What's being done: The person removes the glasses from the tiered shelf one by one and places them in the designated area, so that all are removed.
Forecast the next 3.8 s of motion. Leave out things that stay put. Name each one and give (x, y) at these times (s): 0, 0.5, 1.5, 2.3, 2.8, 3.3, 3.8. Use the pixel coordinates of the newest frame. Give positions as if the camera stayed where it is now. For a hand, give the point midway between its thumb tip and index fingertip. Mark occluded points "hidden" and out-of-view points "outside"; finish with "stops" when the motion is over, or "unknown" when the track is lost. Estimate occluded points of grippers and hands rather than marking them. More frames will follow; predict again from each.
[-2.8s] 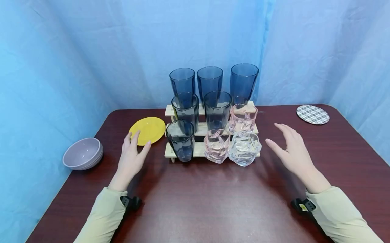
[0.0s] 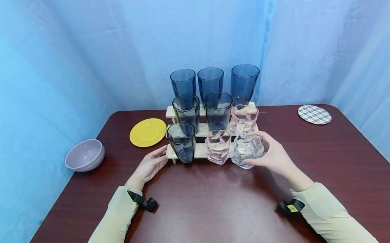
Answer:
short clear faceted glass: (247, 151) (261, 147) (281, 131) (291, 119) stops
right hand: (249, 147) (263, 143) (284, 125) (294, 116) (297, 115) stops

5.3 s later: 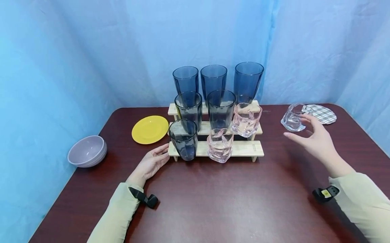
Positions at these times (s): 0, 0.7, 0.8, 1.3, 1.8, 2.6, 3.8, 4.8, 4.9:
right hand: (295, 123) (262, 141) (256, 144) (236, 149) (229, 145) (224, 141) (222, 140) (224, 144) (226, 143)

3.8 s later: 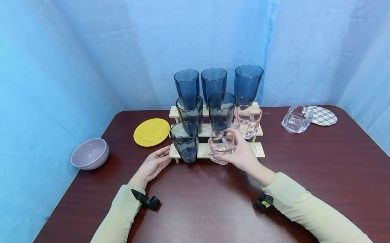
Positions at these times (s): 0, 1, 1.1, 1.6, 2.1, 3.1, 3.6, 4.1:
short pink faceted glass: (221, 147) (224, 150) (225, 150) (238, 149) (260, 146) (289, 130) (283, 129) (278, 125)
right hand: (223, 142) (225, 145) (227, 145) (240, 145) (261, 143) (293, 122) (285, 122) (281, 118)

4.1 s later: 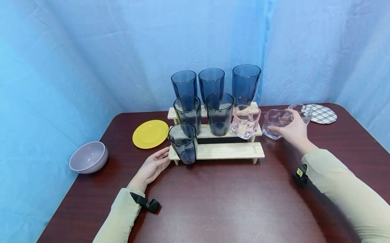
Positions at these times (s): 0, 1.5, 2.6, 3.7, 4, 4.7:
right hand: (280, 118) (282, 119) (280, 116) (289, 120) (289, 122) (273, 126)

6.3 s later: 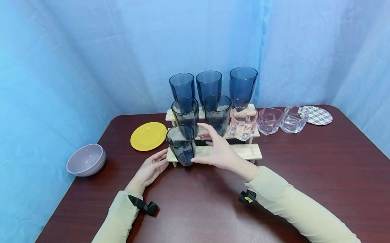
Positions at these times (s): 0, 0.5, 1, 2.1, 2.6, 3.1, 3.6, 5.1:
tall smoky gray glass: (182, 145) (181, 144) (181, 145) (181, 145) (188, 146) (206, 148) (226, 149) (307, 137)
right hand: (198, 140) (189, 141) (188, 142) (187, 141) (194, 143) (212, 146) (232, 146) (315, 133)

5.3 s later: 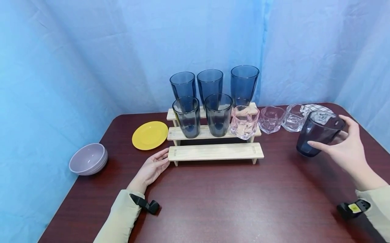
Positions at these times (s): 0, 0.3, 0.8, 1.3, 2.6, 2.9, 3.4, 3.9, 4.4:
tall smoky gray glass: (319, 134) (336, 129) (347, 130) (354, 128) (356, 125) stops
right hand: (327, 129) (344, 124) (357, 124) (363, 125) (368, 120) (368, 119) (375, 111) (336, 108) (300, 114)

